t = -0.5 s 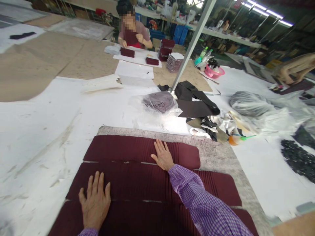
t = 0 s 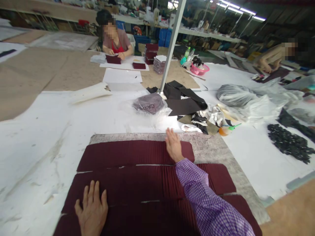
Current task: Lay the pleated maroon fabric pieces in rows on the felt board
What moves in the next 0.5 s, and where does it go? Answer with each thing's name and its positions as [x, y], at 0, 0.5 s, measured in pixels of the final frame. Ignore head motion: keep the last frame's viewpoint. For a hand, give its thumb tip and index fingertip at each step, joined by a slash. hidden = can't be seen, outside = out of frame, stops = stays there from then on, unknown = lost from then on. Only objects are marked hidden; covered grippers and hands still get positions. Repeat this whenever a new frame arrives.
right hand: [163, 141]/[163, 132] [177, 146]/[181, 139]

